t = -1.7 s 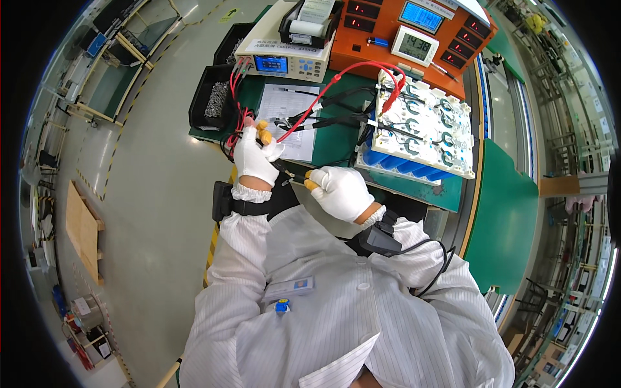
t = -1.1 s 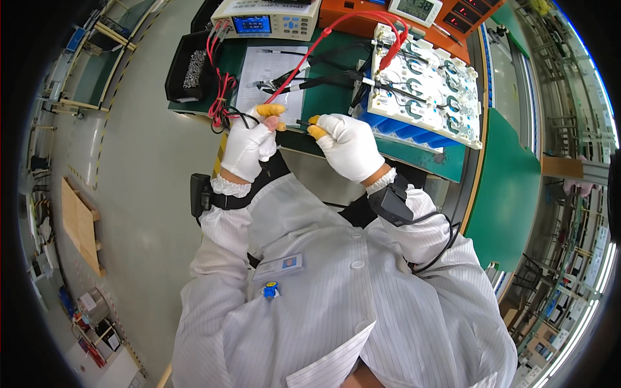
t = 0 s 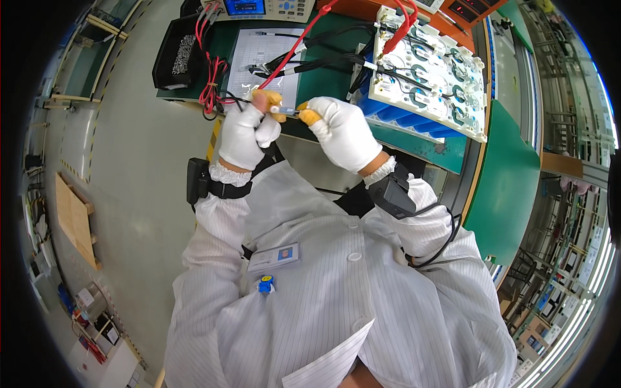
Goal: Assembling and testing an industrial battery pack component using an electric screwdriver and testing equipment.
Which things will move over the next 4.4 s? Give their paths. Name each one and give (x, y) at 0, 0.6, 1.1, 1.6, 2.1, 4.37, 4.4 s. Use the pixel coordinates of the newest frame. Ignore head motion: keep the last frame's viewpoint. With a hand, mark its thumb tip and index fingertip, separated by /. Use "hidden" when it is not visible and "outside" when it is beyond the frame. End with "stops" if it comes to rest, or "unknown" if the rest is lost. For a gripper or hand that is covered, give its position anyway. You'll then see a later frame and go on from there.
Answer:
red test probe with lead: (398, 35) (398, 35) (398, 35) (422, 10) (400, 9) (396, 13) (396, 13)
black test probe with lead: (236, 102) (247, 127) (223, 70) (227, 108) (225, 112) (263, 105) (262, 105)
black battery wire with terminal: (296, 113) (301, 109) (312, 111) (312, 111) (312, 111) hidden hidden
black battery wire with terminal: hidden hidden (252, 72) (280, 99) (272, 98) (285, 114) (285, 113)
left hand: (258, 95)/(277, 103) (244, 88)/(242, 79) (243, 72)/(238, 67) (253, 123)/(250, 115) (252, 115)/(246, 110) (225, 59)/(238, 65) (224, 59)/(237, 65)
right hand: (303, 121)/(301, 114) (308, 118)/(313, 107) (359, 86)/(364, 68) (411, 9)/outside (384, 16)/(405, 5) (301, 121)/(297, 114) (301, 120)/(298, 113)

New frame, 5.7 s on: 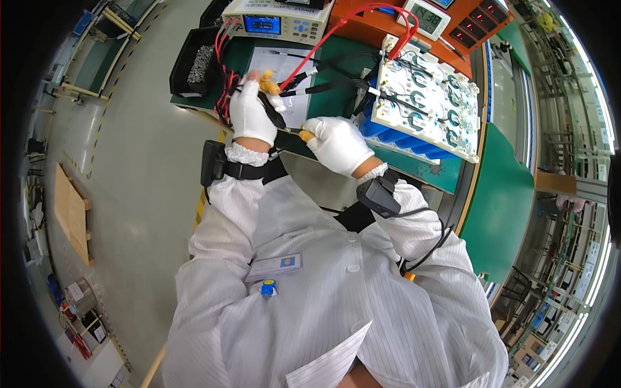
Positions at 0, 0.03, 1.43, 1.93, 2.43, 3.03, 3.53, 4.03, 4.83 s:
red test probe with lead: (401, 44) (401, 44) (401, 44) (401, 44) (401, 44) (401, 44) (401, 44) (401, 44) (411, 31)
black test probe with lead: (275, 116) (275, 116) (252, 110) (264, 113) (253, 105) (256, 60) (251, 55) (251, 104) (250, 119)
black battery wire with terminal: (296, 131) (296, 130) (307, 119) (307, 124) (313, 119) (320, 108) hidden hidden hidden
black battery wire with terminal: (293, 55) (293, 55) (293, 55) (293, 55) (293, 55) (293, 55) (293, 55) (294, 102) (291, 112)
left hand: (251, 71)/(265, 76) (252, 72)/(265, 77) (283, 112)/(286, 110) (299, 121)/(302, 119) (281, 108)/(284, 103) (272, 63)/(270, 51) (268, 61)/(266, 49) (283, 115)/(276, 111) (282, 128)/(280, 123)
right hand: (310, 135)/(307, 131) (310, 136)/(308, 131) (315, 126)/(317, 123) (320, 131)/(314, 125) (315, 127)/(323, 123) (316, 120)/(318, 113) (305, 123)/(309, 97) (306, 141)/(309, 128) (403, 37)/(409, 22)

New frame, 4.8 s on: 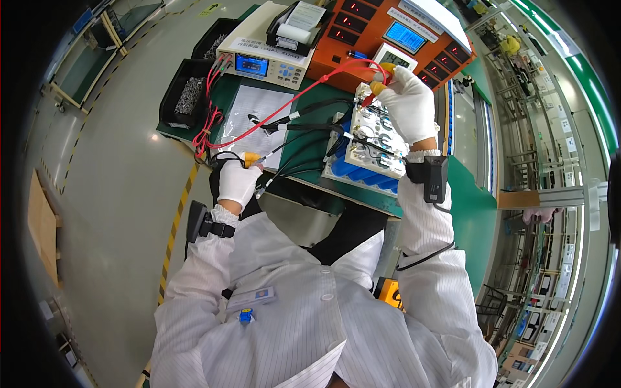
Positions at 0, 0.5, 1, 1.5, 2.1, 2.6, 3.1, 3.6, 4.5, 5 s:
black test probe with lead: (229, 156) (237, 163) (237, 162) (234, 163) (240, 152) (249, 162) (264, 156) (266, 151) (263, 153) (260, 152)
black battery wire with terminal: (272, 152) (270, 152) (276, 149) (288, 149) (302, 154) (307, 156) (289, 157) stops
left hand: (259, 166)/(257, 161) (259, 165)/(254, 157) (264, 163)/(259, 158) (261, 157)/(261, 154) (268, 151)/(268, 157) (236, 114)/(241, 118) (245, 108)/(252, 110) (246, 101)/(254, 104) (241, 101)/(253, 109) (236, 102)/(249, 108)
right hand: (374, 85)/(379, 71) (380, 64)/(382, 57) (374, 74)/(378, 64) (275, 169)/(273, 155) (281, 164)/(281, 160) (276, 165)/(277, 154) (278, 170)/(283, 164) (287, 166)/(288, 160) (290, 170)/(290, 167) (291, 172)/(291, 168)

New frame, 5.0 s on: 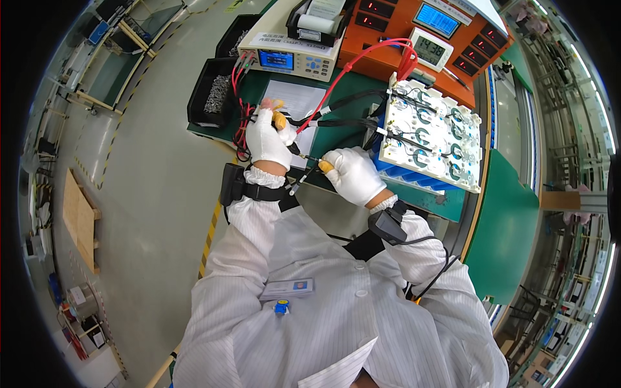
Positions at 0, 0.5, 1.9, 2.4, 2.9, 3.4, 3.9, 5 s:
black test probe with lead: (293, 148) (266, 157) (294, 158) (294, 159) (290, 155) (249, 137) (265, 143) (283, 162)
left hand: (265, 98)/(279, 104) (256, 102)/(267, 106) (277, 110)/(284, 121) (270, 108)/(281, 118) (261, 109)/(270, 118) (276, 132)/(277, 135) (299, 142)/(298, 145) (316, 172)/(318, 165)

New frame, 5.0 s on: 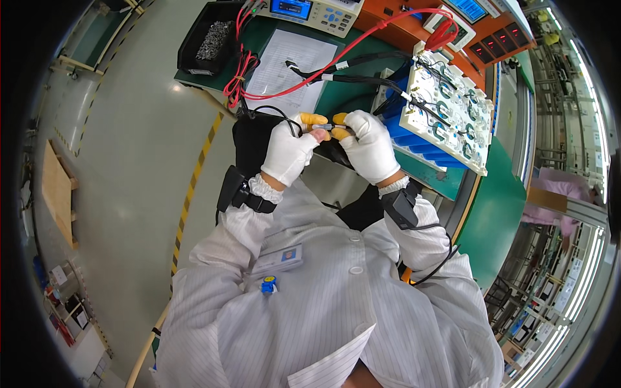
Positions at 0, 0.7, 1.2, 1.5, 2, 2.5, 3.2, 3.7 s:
red test probe with lead: (441, 35) (441, 35) (441, 35) (441, 35) (441, 35) (378, 68) (221, 200) hidden
black test probe with lead: (284, 118) (282, 118) (287, 113) (284, 110) (264, 131) (285, 146) (207, 180) hidden
small blue stamp: (412, 13) (412, 13) (412, 13) (412, 13) (412, 13) (410, 13) (408, 13) (398, 61)
left hand: (321, 132)/(323, 125) (318, 127)/(320, 119) (324, 120)/(325, 116) (321, 114)/(323, 117) (296, 137)/(291, 137) (240, 128)/(309, 100) (211, 198)/(208, 184) (273, 113)/(278, 127)
right hand: (340, 133)/(342, 124) (345, 130)/(346, 119) (346, 125)/(346, 117) (345, 122)/(346, 114) (445, 45)/(461, 28) (434, 26)/outside (413, 15)/(413, 13) (402, 79)/(401, 60)

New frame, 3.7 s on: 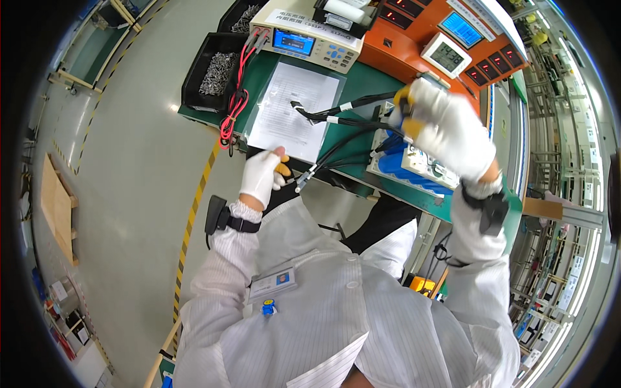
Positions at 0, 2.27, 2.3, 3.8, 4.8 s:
small blue stamp: (405, 109) (324, 107) (326, 110) (308, 122) (313, 119)
paper form in clear sleeve: (294, 112) (302, 131) (303, 131) (292, 106) (292, 106)
left hand: (280, 149)/(285, 161) (292, 80)/(288, 69) (293, 79)/(289, 66) (290, 165)/(291, 149) (290, 163)/(290, 150)
right hand: (408, 126)/(407, 106) (321, 115)/(328, 101) (322, 117)/(328, 103) (305, 126)/(305, 109) (311, 126)/(312, 110)

